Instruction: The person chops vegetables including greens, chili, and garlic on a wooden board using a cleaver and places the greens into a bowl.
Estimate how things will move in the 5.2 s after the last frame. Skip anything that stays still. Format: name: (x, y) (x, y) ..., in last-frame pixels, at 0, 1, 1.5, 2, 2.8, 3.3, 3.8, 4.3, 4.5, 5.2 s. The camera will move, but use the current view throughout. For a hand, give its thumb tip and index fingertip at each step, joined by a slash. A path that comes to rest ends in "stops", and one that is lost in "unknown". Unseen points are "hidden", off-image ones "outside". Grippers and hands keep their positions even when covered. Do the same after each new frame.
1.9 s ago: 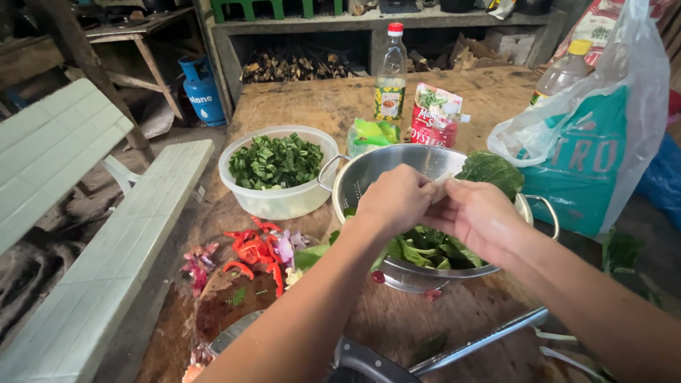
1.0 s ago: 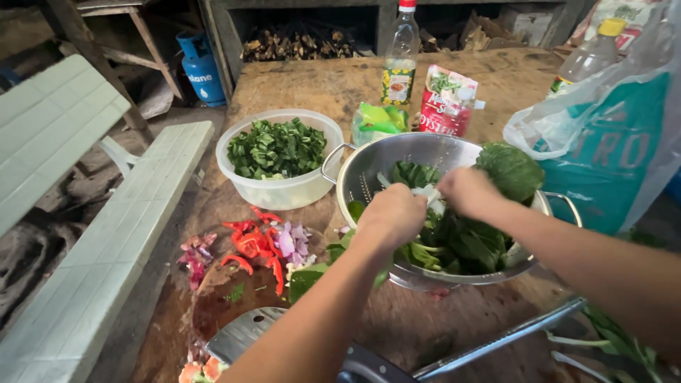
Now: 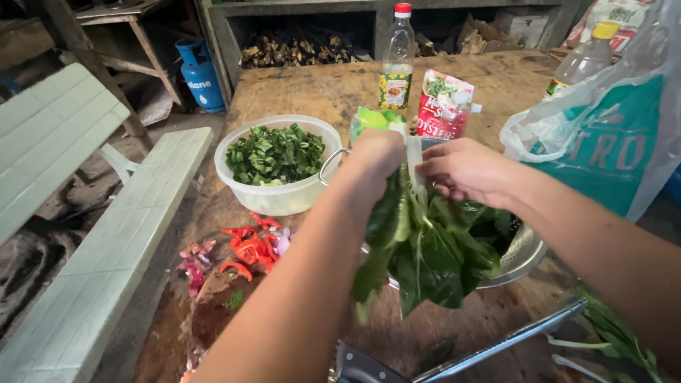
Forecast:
bunch of bok choy leaves: (410, 243) (423, 273) (427, 278) (442, 267) (448, 276) (446, 278) (435, 271) (443, 276) (441, 278) (406, 272)
left hand: (396, 144)/(401, 145) (400, 200)/(404, 202) (402, 183)/(400, 186) (409, 179)/(425, 175) (385, 195)/(393, 198) (388, 197)/(397, 200) (398, 175)/(417, 178) (392, 173)/(411, 188) (392, 181)/(408, 193) (364, 178)/(389, 190)
right hand: (424, 168)/(416, 174) (431, 191)/(424, 187) (437, 122)/(448, 137) (408, 177)/(413, 189) (421, 183)/(417, 188) (394, 190)/(398, 188) (423, 165)/(423, 170) (411, 194)/(415, 201) (410, 197)/(410, 201) (464, 251)/(452, 251)

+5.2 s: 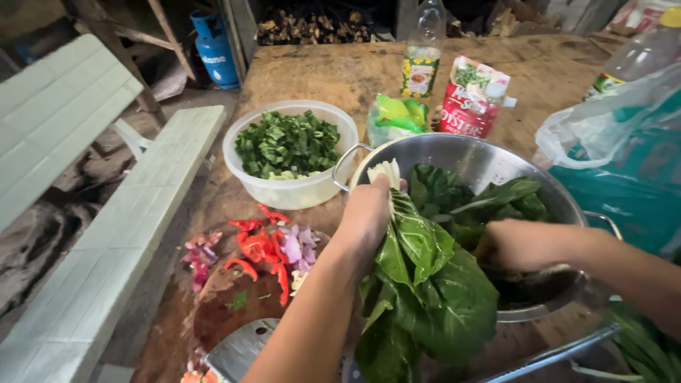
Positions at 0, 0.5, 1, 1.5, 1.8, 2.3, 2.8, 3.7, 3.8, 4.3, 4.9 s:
bunch of bok choy leaves: (424, 282) (435, 281) (439, 280) (464, 270) (467, 277) (464, 276) (310, 247) (118, 335) (128, 334) (132, 343) (122, 342)
black-handled cleaver: (253, 346) (253, 346) (253, 346) (253, 346) (253, 346) (253, 346) (253, 346) outside (311, 378) (213, 369) (244, 354)
left hand: (383, 177)/(409, 190) (385, 181)/(405, 195) (384, 176)/(393, 192) (421, 154)/(434, 169) (421, 155)/(447, 174) (442, 148)/(459, 168) (407, 129)/(397, 138) (227, 302)/(223, 287) (226, 305)/(228, 287) (239, 314)/(234, 272) (211, 316)/(218, 276)
right hand: (487, 258)/(473, 257) (434, 214)/(436, 209) (470, 192)/(487, 196) (442, 165)/(441, 177) (446, 179)/(455, 187) (459, 184)/(458, 184) (389, 107)/(373, 133) outside/(355, 354) outside/(364, 349) outside/(282, 357) outside/(314, 341)

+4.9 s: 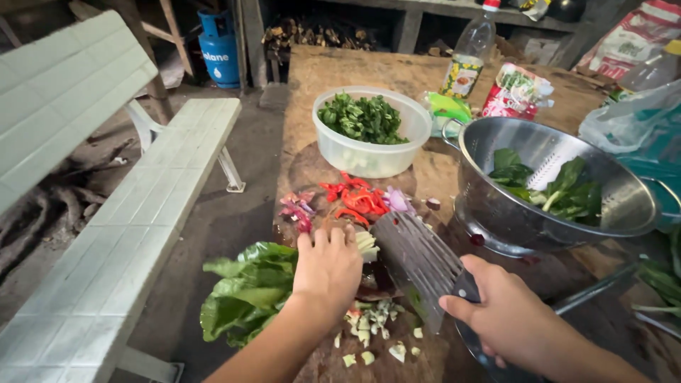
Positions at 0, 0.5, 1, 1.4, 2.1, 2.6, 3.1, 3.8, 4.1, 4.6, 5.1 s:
bunch of bok choy leaves: (261, 285) (264, 292) (265, 293) (260, 298) (259, 289) (246, 289) (230, 289) (232, 288) (233, 289) (243, 285) (259, 286)
black-handled cleaver: (428, 270) (420, 270) (421, 254) (400, 249) (400, 261) (449, 243) (437, 267) (449, 269) (469, 284) (484, 259) (479, 259)
left hand: (345, 261)/(346, 227) (353, 264)/(351, 227) (350, 271)/(347, 245) (354, 271)/(349, 248) (347, 272)/(343, 244) (330, 284)/(330, 235) (320, 249)/(317, 232) (332, 239)/(321, 231) (332, 244)/(324, 231) (345, 246)/(335, 236) (362, 257)/(366, 243)
right hand: (445, 306)/(457, 272) (432, 305)/(445, 286) (431, 292)/(449, 255) (408, 279)/(434, 276) (419, 305)/(441, 295) (462, 276)/(469, 263) (484, 292)/(477, 268) (496, 297)/(500, 281) (518, 307)/(516, 288) (531, 289)/(529, 265) (501, 280)/(508, 271)

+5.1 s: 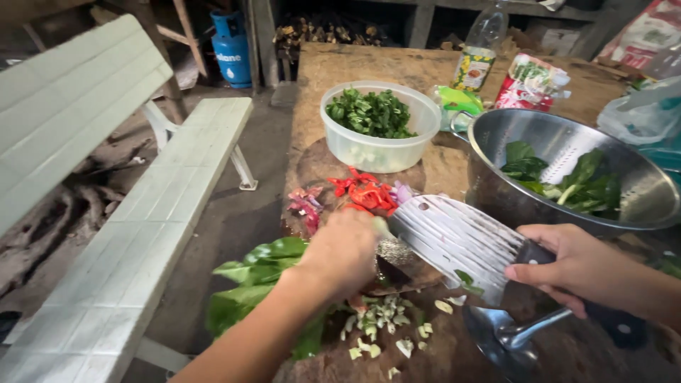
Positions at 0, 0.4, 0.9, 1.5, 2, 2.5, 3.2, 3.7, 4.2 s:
bunch of bok choy leaves: (261, 279) (258, 289) (265, 281) (249, 273) (257, 262) (256, 273) stops
black-handled cleaver: (484, 253) (485, 266) (423, 231) (394, 274) (397, 304) (401, 316) stops
steel ladle: (550, 319) (550, 319) (550, 319) (550, 319) (548, 297) (549, 311) stops
garlic slice: (444, 307) (444, 307) (444, 307) (444, 307) hidden hidden (423, 243) hidden hidden
small green leaf scrap: (468, 283) (468, 297) (429, 259) (405, 268) (387, 276) (383, 285) (383, 285) (391, 172) hidden
left hand: (364, 251)/(368, 236) (366, 304)/(373, 284) (335, 203)/(329, 189) (333, 208)/(329, 194) (362, 246)/(355, 230) (354, 253)/(353, 232) (354, 244)/(348, 226) (351, 232)/(346, 217) (355, 231)/(348, 216)
right hand: (507, 274)/(515, 266) (507, 277)/(515, 272) (455, 250)/(467, 248) (434, 299)/(437, 276) (435, 321)/(434, 297) (440, 308)/(448, 301) (413, 257)/(413, 247) (407, 167)/(393, 165) (389, 168)/(382, 166)

